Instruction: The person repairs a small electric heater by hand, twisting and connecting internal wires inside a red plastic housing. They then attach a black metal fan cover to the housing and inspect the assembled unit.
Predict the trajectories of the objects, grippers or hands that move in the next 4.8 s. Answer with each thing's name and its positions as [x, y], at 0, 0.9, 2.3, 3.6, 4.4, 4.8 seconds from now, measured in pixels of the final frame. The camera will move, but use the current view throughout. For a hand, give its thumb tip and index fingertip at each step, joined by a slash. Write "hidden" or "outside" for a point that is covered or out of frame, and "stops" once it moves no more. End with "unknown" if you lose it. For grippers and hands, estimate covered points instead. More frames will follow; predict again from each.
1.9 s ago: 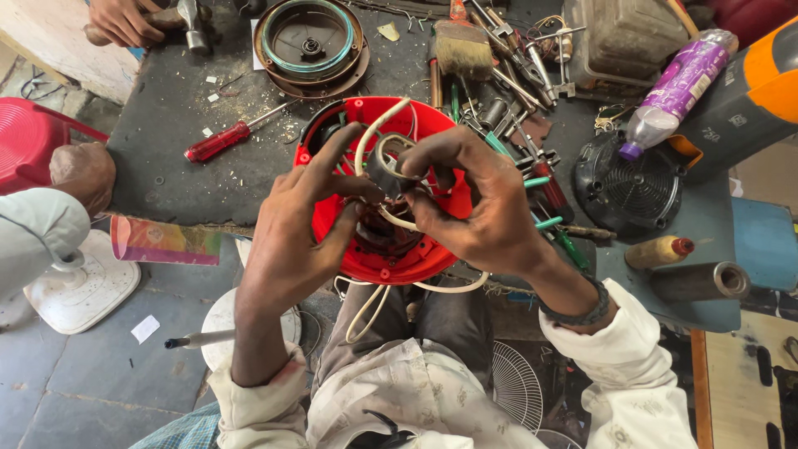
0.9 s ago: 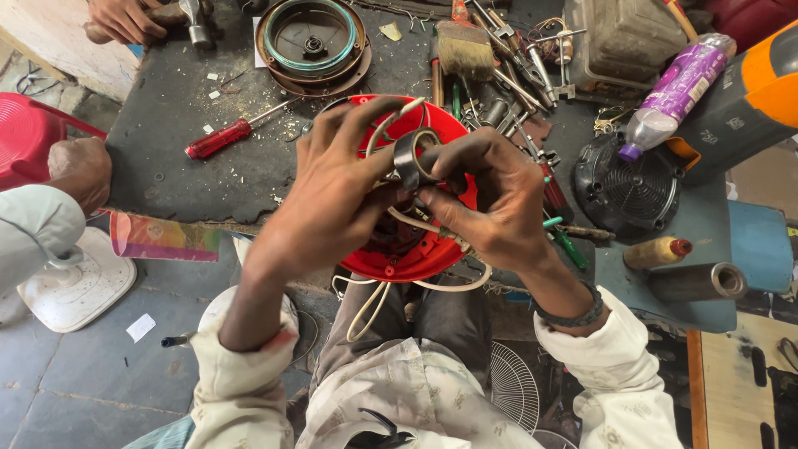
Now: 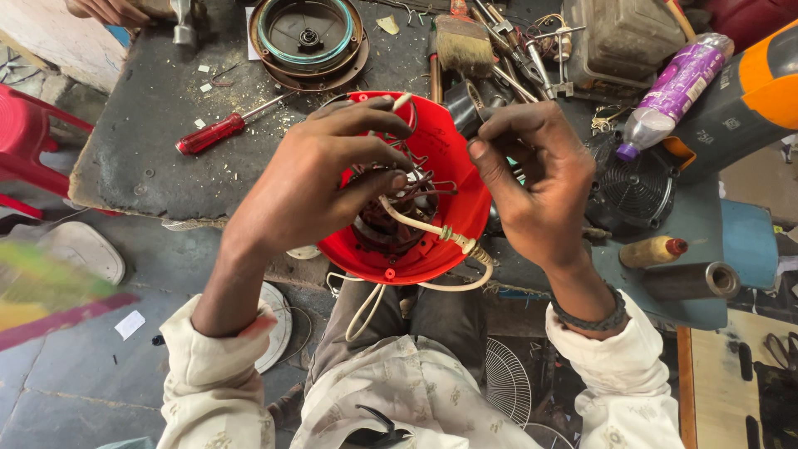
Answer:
black electrical tape roll: [466, 109] [401, 170] [371, 172] [371, 159] [374, 183] [379, 182]
left hand: [396, 186]/[404, 163] [357, 243]/[341, 226] [363, 237]/[356, 191] [356, 224]/[341, 208] [339, 239]/[338, 218] [340, 240]/[336, 217]
right hand: [478, 143]/[494, 137] [434, 204]/[419, 195] [378, 213]/[367, 202] [398, 199]/[376, 180] [381, 247]/[386, 225] [384, 243]/[389, 222]

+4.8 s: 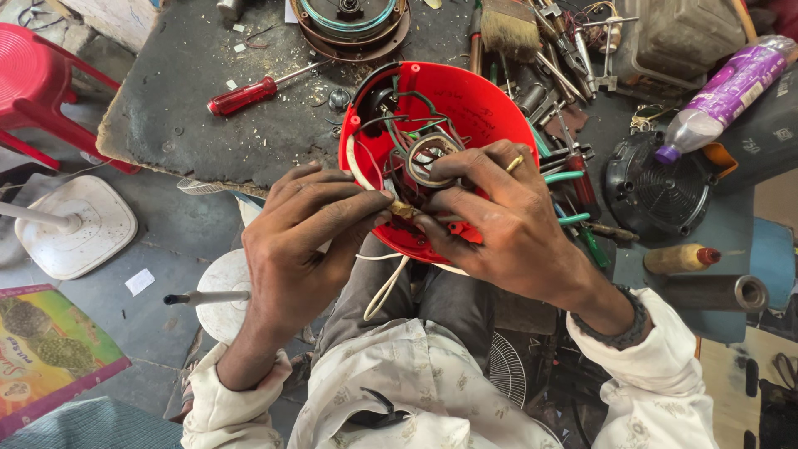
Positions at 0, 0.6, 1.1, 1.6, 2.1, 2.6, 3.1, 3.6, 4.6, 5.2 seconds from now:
black electrical tape roll: [434, 161] [490, 102] [564, 163] [574, 163] stops
red plastic heater housing with wiring: [438, 162] [443, 163] [447, 165] [462, 167] stops
left hand: [381, 219]/[382, 193] [407, 196]/[412, 172] [407, 200]/[445, 178] [421, 181]/[443, 110] [427, 181]/[440, 109] [431, 177]/[442, 127] [431, 177]/[447, 143] [432, 171]/[444, 154] [427, 170]/[442, 170] [428, 166]/[438, 170]
right hand: [423, 226]/[431, 204] [506, 168]/[490, 157] [568, 195]/[559, 185] [569, 172]/[565, 155] [462, 190]/[458, 177] [469, 177]/[461, 154] [458, 190]/[435, 192] [467, 185]/[470, 168] [457, 198]/[455, 192] [471, 187]/[473, 172]

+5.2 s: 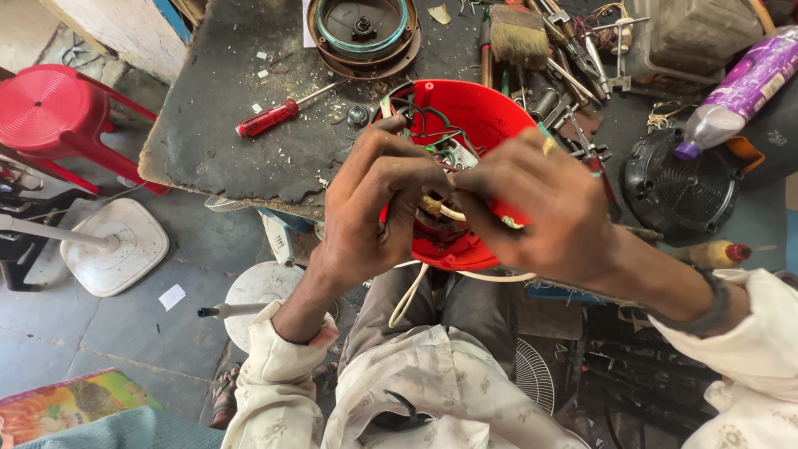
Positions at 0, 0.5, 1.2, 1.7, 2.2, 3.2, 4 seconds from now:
left hand: [426, 175]/[434, 178] [420, 175]/[430, 179] [422, 191]/[439, 196] [420, 187]/[437, 196] [421, 183]/[432, 190] [411, 194]/[431, 172] [414, 184]/[422, 167]
right hand: [469, 193]/[469, 179] [466, 206]/[480, 195] [457, 222]/[461, 207] [457, 208]/[461, 184] [478, 217]/[467, 187] [458, 199]/[460, 182] [437, 225]/[440, 208]

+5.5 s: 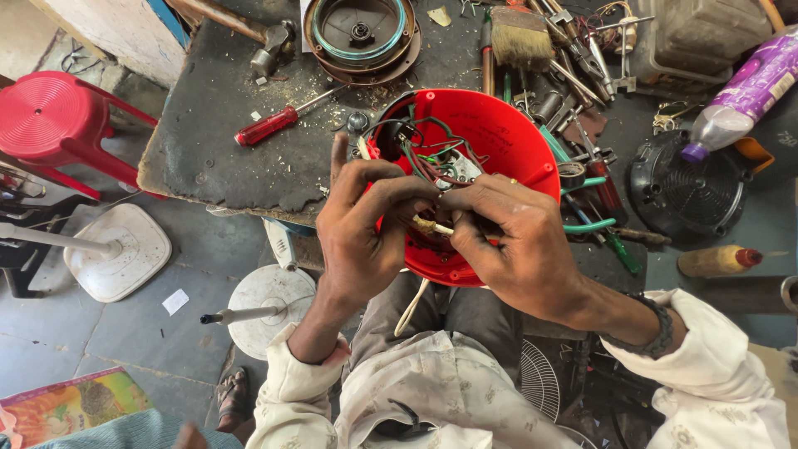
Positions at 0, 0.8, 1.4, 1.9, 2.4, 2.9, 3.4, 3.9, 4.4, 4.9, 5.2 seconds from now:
left hand: [404, 202]/[415, 187] [374, 149]/[366, 144] [401, 168]/[401, 149] [377, 192]/[380, 182] [359, 196]/[364, 181] [407, 189]/[415, 177] [402, 175]/[407, 141] [405, 186]/[410, 151] [412, 189]/[396, 98] [404, 194]/[402, 118] [413, 192]/[415, 111]
right hand: [462, 219]/[447, 205] [500, 198]/[483, 197] [482, 208]/[465, 210] [488, 204]/[452, 188] [463, 248]/[428, 247] [426, 203]/[422, 181] [429, 199]/[423, 184] [427, 191]/[426, 178] [437, 190]/[418, 159] [425, 204]/[420, 181] [428, 157]/[420, 142]

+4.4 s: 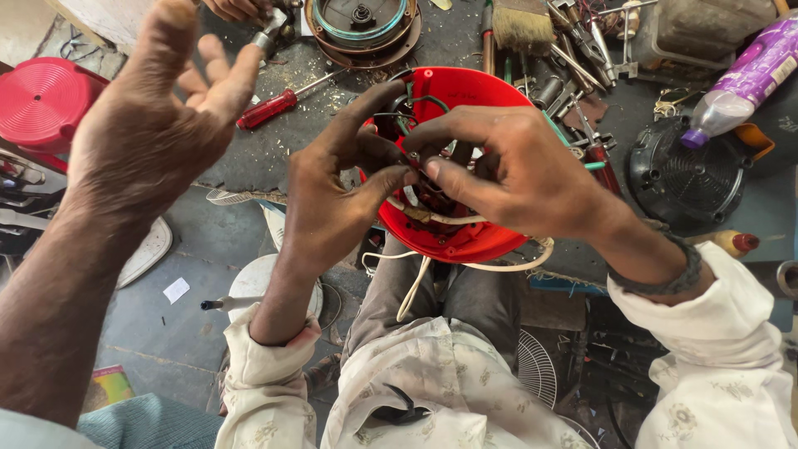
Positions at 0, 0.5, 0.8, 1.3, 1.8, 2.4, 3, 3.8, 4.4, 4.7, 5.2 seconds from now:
left hand: [408, 175]/[392, 80] [400, 179]/[399, 101] [410, 178]/[412, 94] [409, 191]/[420, 100] [410, 170]/[415, 93] [410, 173]/[409, 91] [410, 172]/[406, 94] [414, 174]/[422, 117] [419, 176]/[425, 118] [415, 178]/[422, 125] [415, 178]/[419, 124]
right hand: [433, 175]/[415, 143] [421, 189]/[416, 165] [425, 142]/[417, 127] [435, 141]/[431, 130] [436, 164]/[429, 145] [441, 160]/[435, 139] [450, 174]/[428, 161] [446, 175]/[448, 162] [463, 185]/[429, 161] [464, 180]/[442, 158] [444, 169]/[460, 145]

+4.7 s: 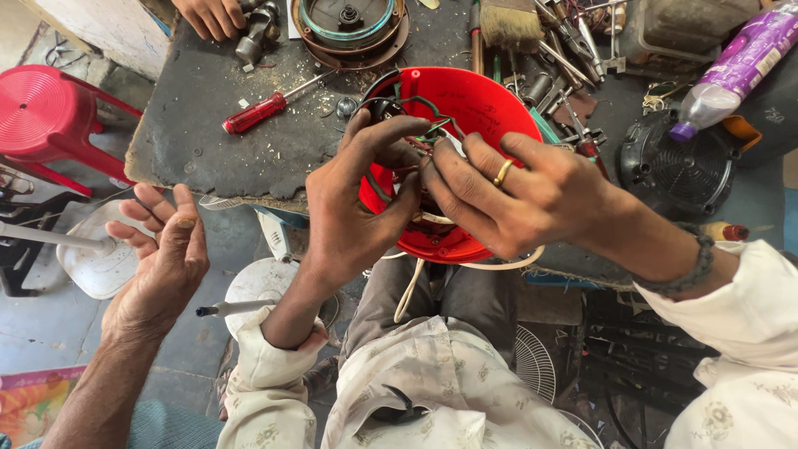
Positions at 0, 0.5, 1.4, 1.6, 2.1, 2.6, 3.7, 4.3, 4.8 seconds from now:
right hand: [459, 178]/[436, 158] [439, 168]/[454, 144] [440, 177]/[438, 159] [443, 158]/[453, 161] [435, 173]/[439, 160] [436, 183]/[437, 165] [454, 180]/[435, 163] [454, 172]/[443, 149] [456, 177]/[441, 157]

